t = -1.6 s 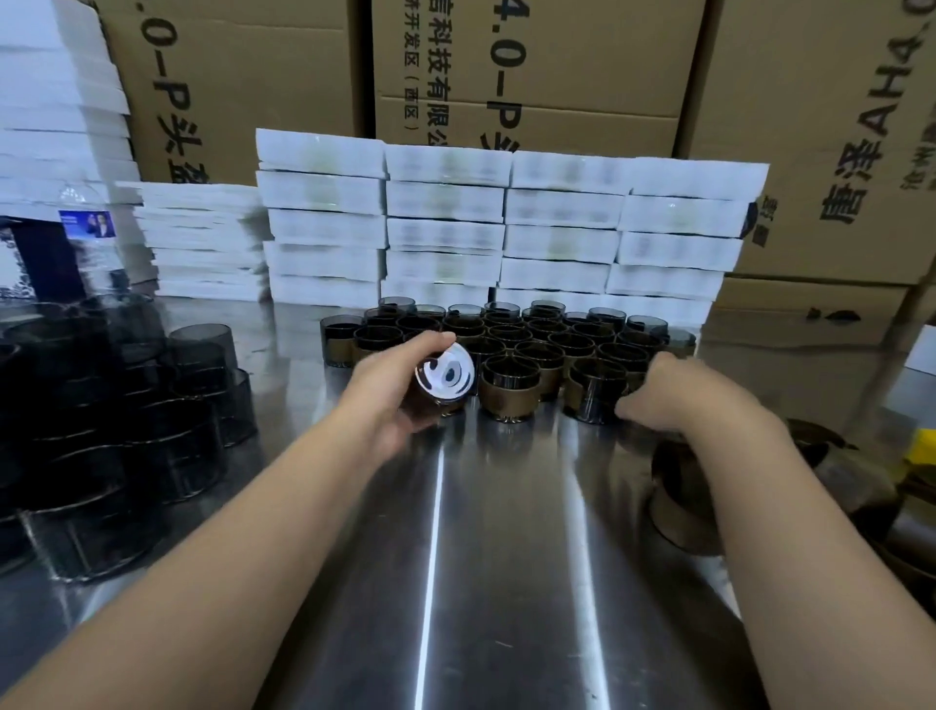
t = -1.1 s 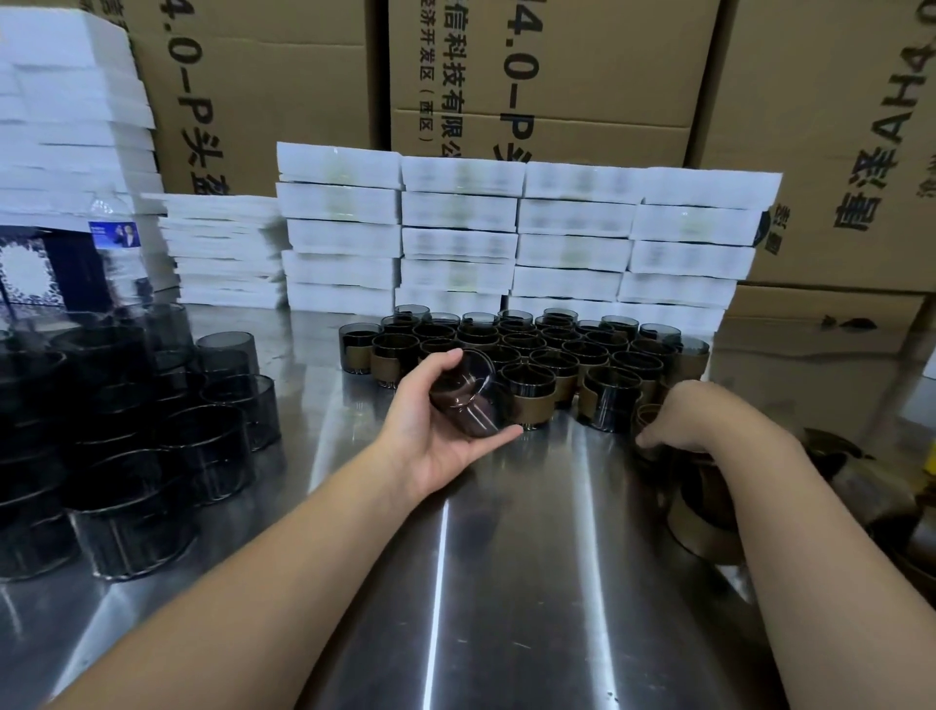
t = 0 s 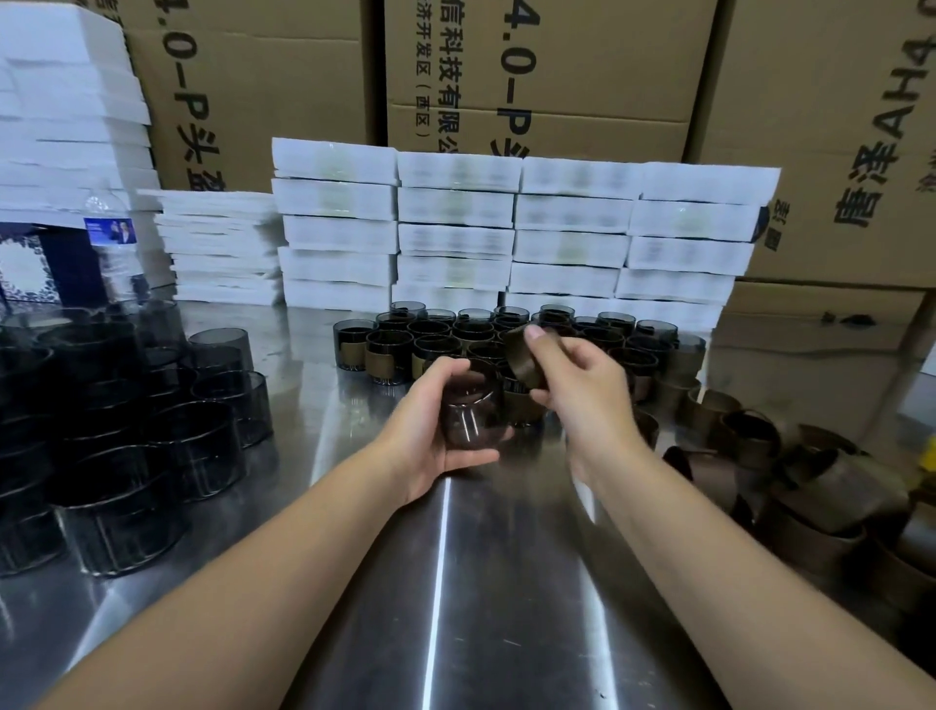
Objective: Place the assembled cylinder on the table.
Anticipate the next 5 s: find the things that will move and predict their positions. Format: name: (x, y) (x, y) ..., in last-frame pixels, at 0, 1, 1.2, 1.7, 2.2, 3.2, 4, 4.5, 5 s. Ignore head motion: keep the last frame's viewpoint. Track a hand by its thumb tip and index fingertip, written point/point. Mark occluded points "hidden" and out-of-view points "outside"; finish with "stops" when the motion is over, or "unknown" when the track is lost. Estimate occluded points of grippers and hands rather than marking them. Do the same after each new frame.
black translucent cylinder: (471, 411) (456, 402) (468, 393) (464, 385) (475, 387) (483, 366) (512, 394) (481, 417) (477, 420)
brown tape ring: (526, 356) (478, 359) (480, 360) (479, 368) (478, 383) (483, 373) (518, 382) (478, 423) (472, 426)
left hand: (470, 364)/(489, 379) (474, 355)/(486, 365) (477, 363)/(481, 362) (467, 375)/(479, 357) (473, 374)/(485, 365) (469, 353)/(503, 357) (454, 363)/(463, 367) (318, 352)/(283, 312) (218, 313)/(146, 303)
right hand: (526, 325)/(526, 351) (475, 388)/(480, 381) (494, 359)/(505, 331) (498, 367)/(496, 335) (508, 362)/(513, 351) (520, 335)/(485, 358) (525, 347)/(530, 338) (477, 412)/(474, 396) (473, 413)/(470, 403)

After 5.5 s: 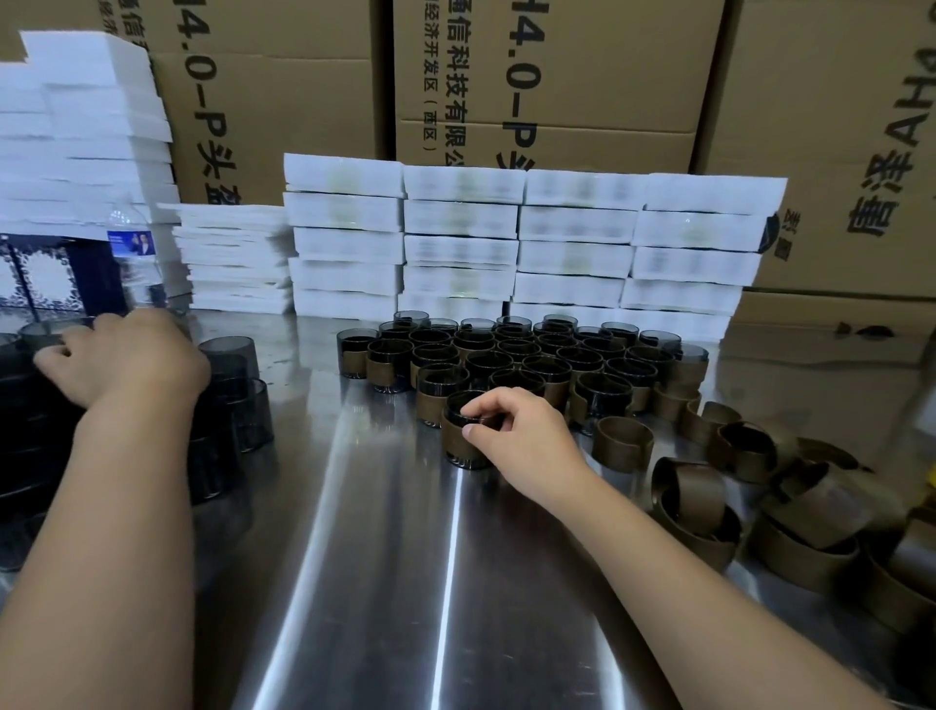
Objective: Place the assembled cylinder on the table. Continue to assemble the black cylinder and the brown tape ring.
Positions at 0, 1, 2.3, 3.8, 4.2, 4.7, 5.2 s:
black translucent cylinder: hidden (333, 309) (421, 358) (447, 412) (453, 423) (458, 410) (452, 400)
brown tape ring: (623, 444) (623, 444) hidden (505, 377) (466, 387) (467, 381) (461, 387)
left hand: (176, 366)/(166, 334) (315, 306)/(329, 263) (403, 310)/(442, 337) (450, 360)/(473, 386) (449, 350)/(501, 395) (457, 376)/(487, 380) (454, 379)/(471, 364)
right hand: (463, 423)/(459, 414) (461, 420)/(455, 413) (558, 442)/(534, 400) (518, 366)/(507, 315) (459, 386)/(454, 330) (481, 368)/(496, 328) (478, 374)/(469, 375)

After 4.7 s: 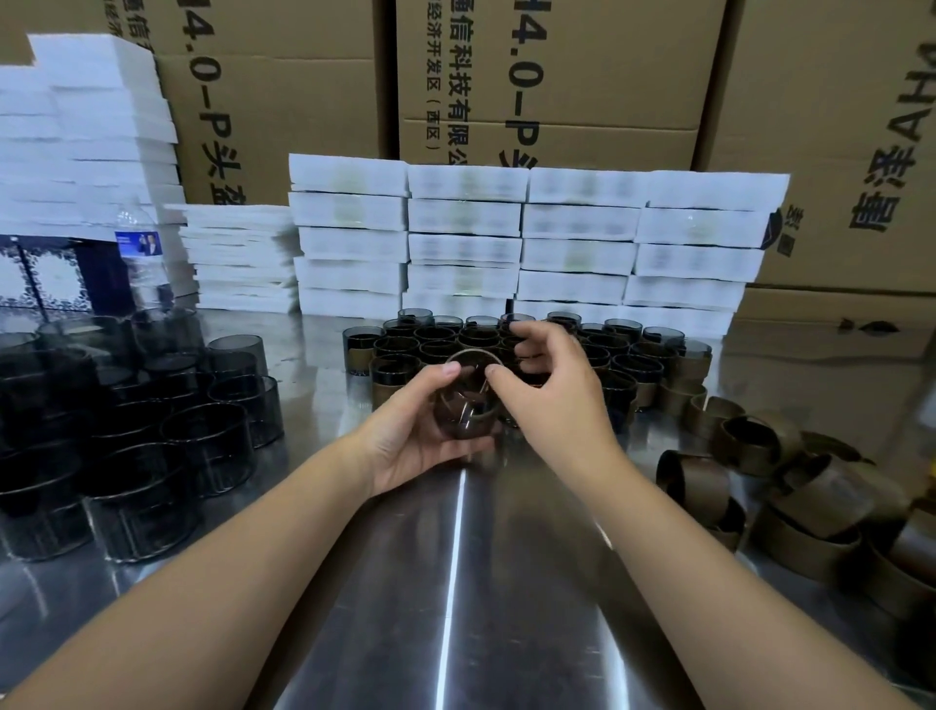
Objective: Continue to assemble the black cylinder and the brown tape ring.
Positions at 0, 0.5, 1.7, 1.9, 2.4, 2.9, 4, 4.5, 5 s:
black translucent cylinder: (465, 405) (459, 395) (469, 400) (466, 383) (477, 376) (470, 402) (465, 409) (470, 414) (567, 395)
brown tape ring: (475, 376) (469, 382) (473, 394) (465, 383) (477, 379) (470, 408) (465, 416) (470, 415) (561, 401)
left hand: (465, 372)/(494, 376) (461, 374)/(478, 361) (468, 390)/(478, 364) (460, 367)/(478, 357) (449, 347)/(491, 357) (447, 345)/(491, 387) (464, 367)/(476, 393) (459, 378)/(473, 398) (440, 393)/(455, 404)
right hand: (488, 363)/(503, 325) (485, 370)/(476, 371) (500, 380)/(478, 370) (499, 351)/(492, 377) (518, 337)/(470, 376) (503, 353)/(471, 408) (493, 362)/(484, 410) (483, 375)/(479, 393) (554, 367)/(569, 383)

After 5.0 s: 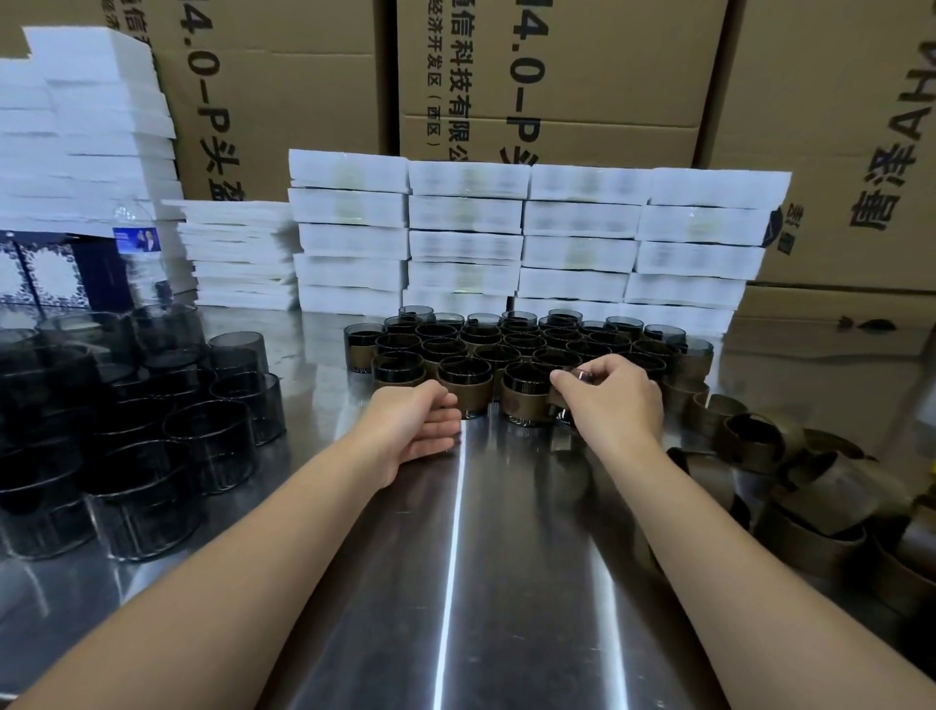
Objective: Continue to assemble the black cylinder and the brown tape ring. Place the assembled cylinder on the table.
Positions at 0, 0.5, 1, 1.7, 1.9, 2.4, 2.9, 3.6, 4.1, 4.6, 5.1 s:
black translucent cylinder: (572, 392) (565, 401) (552, 390) (550, 388) (547, 388) (558, 389) stops
brown tape ring: (566, 398) (559, 407) (549, 396) (547, 395) (543, 396) (558, 398) stops
black translucent cylinder: (252, 408) (252, 408) (252, 408) (300, 382) (347, 398) (487, 444) (493, 441) (505, 443) (506, 442) (497, 408) (484, 399)
brown tape ring: (683, 397) (683, 397) (683, 397) (683, 397) (683, 397) hidden hidden hidden (675, 386) (662, 348) (532, 350)
tangled brown tape rings: (708, 482) (708, 482) (708, 482) (708, 482) (708, 482) (708, 482) (708, 482) (596, 490) (571, 505) stops
left hand: (443, 391)/(458, 401) (452, 400)/(461, 412) (377, 349)/(358, 335) (380, 387)/(360, 377) (416, 402)/(412, 373) (492, 445)/(538, 418) (502, 449)/(535, 404) (513, 422)/(555, 416) (537, 437)/(557, 426) (504, 445)/(508, 379) (490, 378)/(495, 369)
right hand: (558, 365)/(574, 381) (575, 391)/(572, 379) (552, 402)/(551, 378) (539, 406)/(546, 379) (545, 401)/(561, 372) (657, 397)/(694, 389) (664, 418)/(674, 399) (651, 413)/(659, 405) (650, 404)/(684, 387) (665, 350)/(676, 341) (482, 355)/(537, 365)

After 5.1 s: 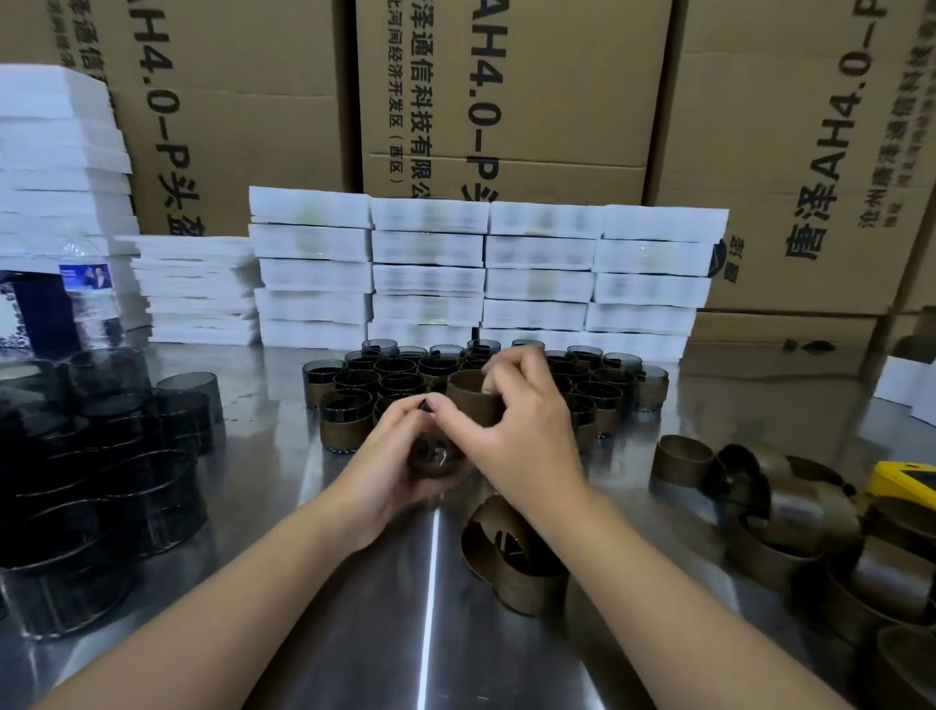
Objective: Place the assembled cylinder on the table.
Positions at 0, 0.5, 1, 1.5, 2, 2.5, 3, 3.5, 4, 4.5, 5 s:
black translucent cylinder: (433, 444) (428, 448) (422, 436) (425, 425) (416, 409) (364, 396) (416, 421) (421, 415) (427, 424) (427, 430) (476, 434)
brown tape ring: (474, 397) (444, 404) (423, 398) (433, 409) (415, 406) (368, 397) (416, 421) (420, 415) (427, 430) (427, 438) (473, 440)
left hand: (445, 418)/(451, 407) (419, 384)/(465, 413) (424, 407)/(442, 402) (423, 423)/(440, 391) (401, 382)/(428, 390) (337, 361)/(386, 384) (401, 374)/(436, 401) (395, 365)/(443, 395) (395, 374)/(441, 403) (396, 383)/(441, 415) (360, 396)/(359, 386)
right hand: (434, 397)/(487, 406) (440, 418)/(444, 417) (415, 415)/(434, 370) (452, 411)/(449, 380) (436, 384)/(467, 358) (352, 481)/(368, 416) (435, 394)/(429, 423) (455, 382)/(426, 427) (467, 390)/(437, 435) (466, 405)/(435, 430) (458, 415)/(464, 413)

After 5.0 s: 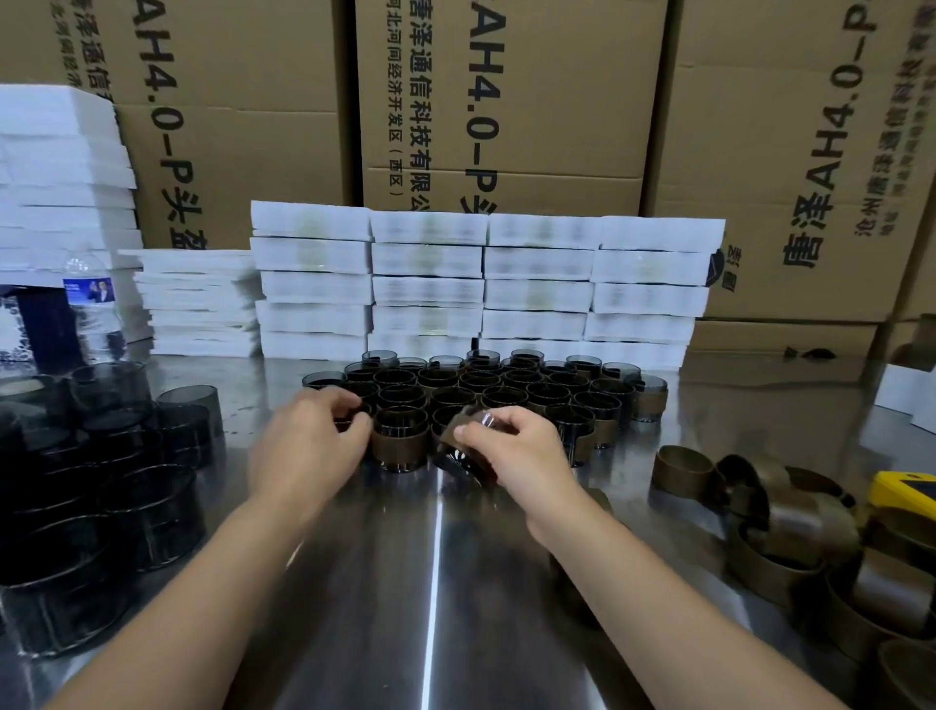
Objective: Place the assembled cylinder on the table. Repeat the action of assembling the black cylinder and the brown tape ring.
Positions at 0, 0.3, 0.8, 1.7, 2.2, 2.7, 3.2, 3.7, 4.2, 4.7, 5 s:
black translucent cylinder: (474, 447) (487, 463) (486, 466) (478, 460) (482, 459) (492, 464) stops
brown tape ring: (471, 452) (484, 471) (481, 473) (474, 467) (476, 471) (492, 477) stops
black translucent cylinder: (154, 514) (154, 514) (217, 518) (340, 525) (405, 496) (407, 492) (421, 459) (416, 433) (420, 434) (460, 462) (441, 457)
tangled brown tape rings: (595, 508) (595, 508) (595, 508) (595, 508) (595, 508) (598, 563) (558, 526) (564, 510) (557, 480) (542, 479) (553, 502)
left hand: (359, 408)/(358, 398) (312, 443)/(265, 421) (269, 447)/(252, 415) (397, 465)/(420, 415) (435, 506)/(468, 450) (444, 508)/(465, 437) (427, 407)/(431, 418) (404, 376)/(426, 403) (391, 380)/(454, 415) (442, 410)/(496, 454) (434, 411)/(474, 426)
right hand: (456, 427)/(462, 426) (465, 450)/(472, 438) (475, 451)/(475, 437) (470, 459)/(470, 445) (487, 439)/(469, 412) (546, 557)/(574, 523) (513, 493)/(542, 490) (538, 443)/(564, 450) (555, 406)/(568, 435) (542, 397)/(559, 429) (530, 422)/(556, 444)

